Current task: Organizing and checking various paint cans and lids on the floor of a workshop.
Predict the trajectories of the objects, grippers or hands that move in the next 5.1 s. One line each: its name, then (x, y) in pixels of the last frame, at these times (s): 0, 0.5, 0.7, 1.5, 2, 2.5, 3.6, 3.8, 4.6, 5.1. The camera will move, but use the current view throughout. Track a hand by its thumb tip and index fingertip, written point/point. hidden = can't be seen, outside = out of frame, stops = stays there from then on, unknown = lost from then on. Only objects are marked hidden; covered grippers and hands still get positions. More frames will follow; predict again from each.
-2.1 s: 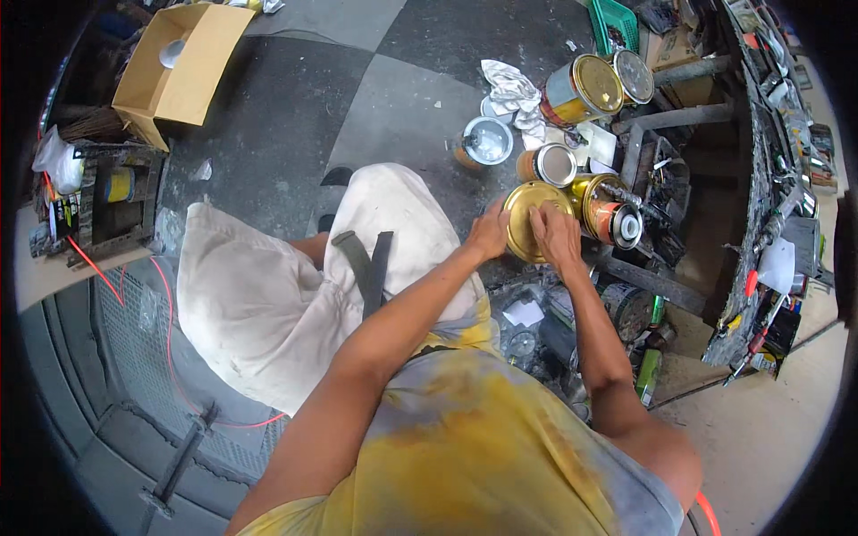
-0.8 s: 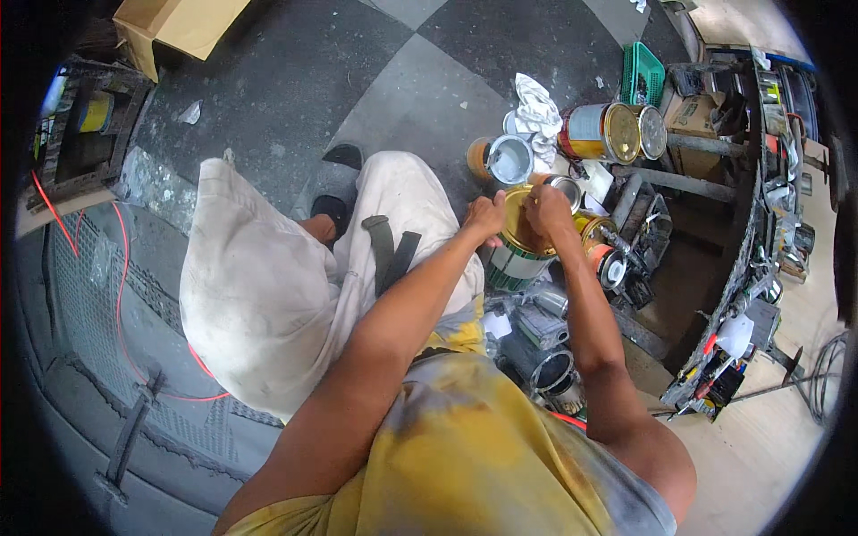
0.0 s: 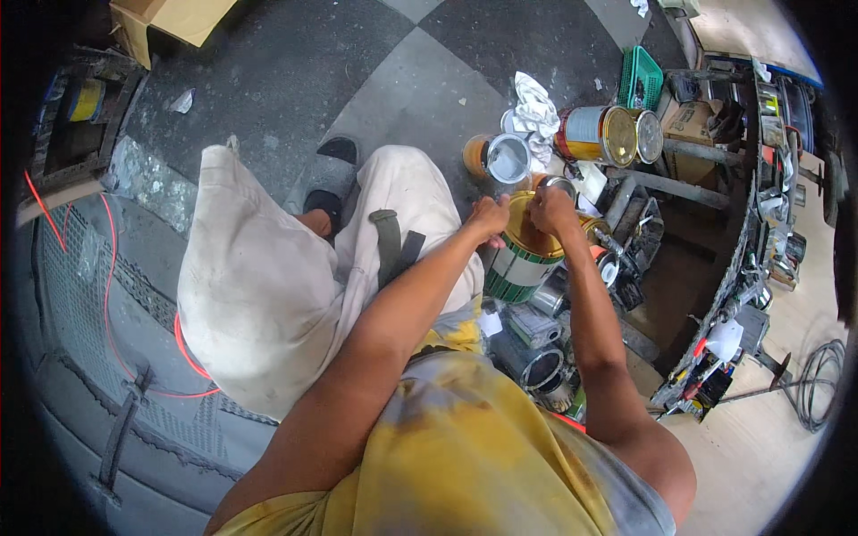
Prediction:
left hand: (508, 193)/(496, 219) (510, 194)/(498, 222) (510, 194)/(495, 220) (504, 194)/(489, 217) (507, 191)/(495, 220) (510, 193)/(499, 221) (515, 196)/(506, 228) stops
right hand: (531, 204)/(535, 202) (532, 204)/(537, 204) (531, 203)/(536, 204) (527, 205)/(532, 208) (530, 201)/(535, 204) (534, 202)/(539, 207) (538, 208)/(545, 211) stops

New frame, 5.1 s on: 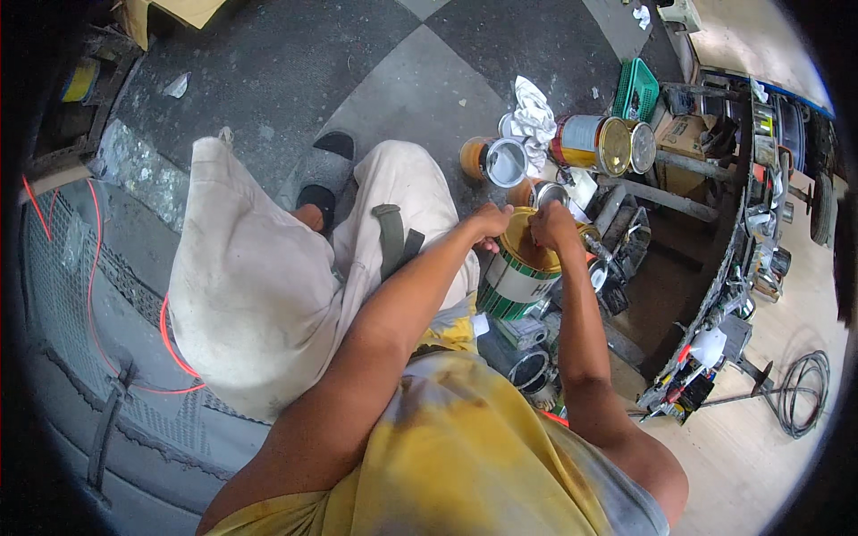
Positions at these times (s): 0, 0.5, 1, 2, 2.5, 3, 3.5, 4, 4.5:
green and white can with gold lid: (520, 265) (522, 265) (520, 261) (506, 241) stops
dark flat stirring stick: (488, 161) (488, 161) (488, 161) (484, 154) (515, 157) (520, 143) (520, 142) (524, 146) (527, 151)
left hand: (510, 204)/(501, 235) (511, 203)/(503, 234) (507, 199)/(498, 230) (492, 147)/(478, 147) (538, 154)/(519, 150) (535, 144)/(519, 139) (534, 143)/(517, 138) (534, 152)/(517, 148) (535, 153)/(521, 147)
right hand: (531, 219)/(540, 222) (535, 215)/(541, 221) (530, 213)/(537, 220) (525, 234)/(528, 239) (520, 241)/(521, 249) stops

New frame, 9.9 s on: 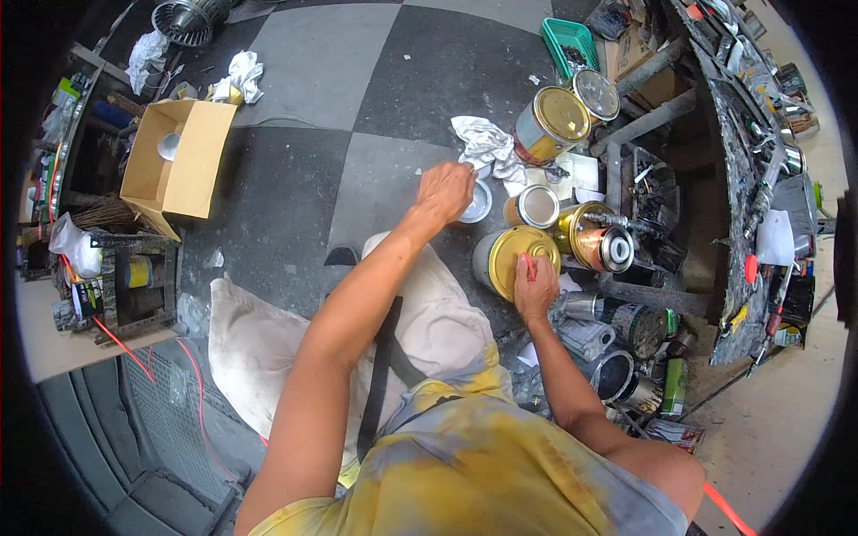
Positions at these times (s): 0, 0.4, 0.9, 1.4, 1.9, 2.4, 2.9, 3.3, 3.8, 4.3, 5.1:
dark flat stirring stick: (473, 176) (453, 184) (436, 182) stops
left hand: (476, 172)/(466, 176) (451, 175)/(433, 182) (452, 204)/(454, 200) (473, 255)/(472, 256) (473, 264)/(485, 269) (482, 274)/(493, 285) (483, 280)/(495, 293) (489, 282)/(503, 294) (492, 286)/(507, 294) stops
right hand: (522, 257)/(531, 266) (523, 259)/(531, 268) (516, 258)/(526, 267) (538, 240)/(547, 257) (512, 216)/(529, 227) (498, 211)/(511, 213) (503, 216)/(514, 214) stops

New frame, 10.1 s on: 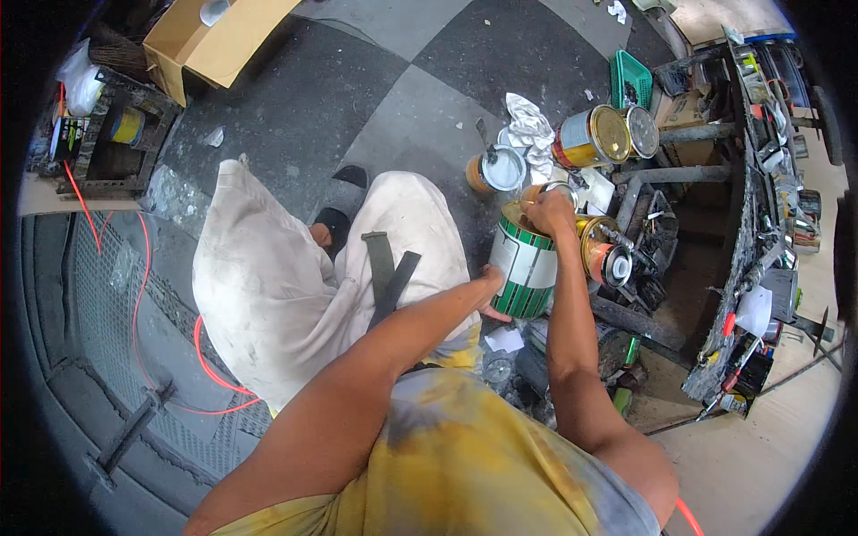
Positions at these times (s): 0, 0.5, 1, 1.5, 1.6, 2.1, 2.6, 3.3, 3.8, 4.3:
green and white can with gold lid: (524, 260) (523, 260) (523, 260) (527, 248) (528, 245) stops
dark flat stirring stick: (485, 139) (485, 139) (485, 139) (485, 139) (485, 139) (485, 139) (485, 139) (518, 167) (526, 163) (532, 157)
left hand: (487, 267)/(497, 284) (489, 266)/(500, 286) (489, 266)/(496, 287) (484, 250)/(476, 260) (486, 244)/(472, 248) (525, 182)/(502, 191) (454, 308)/(431, 298) (434, 298)/(435, 286) (440, 308)/(441, 293) (438, 311)/(437, 297)
right hand: (523, 205)/(536, 207) (522, 207)/(535, 206) (524, 206)/(536, 206) (547, 216)/(556, 223) (557, 221)/(563, 233) (546, 239)/(547, 254) (503, 163)/(519, 155) (537, 167)/(534, 162) stops

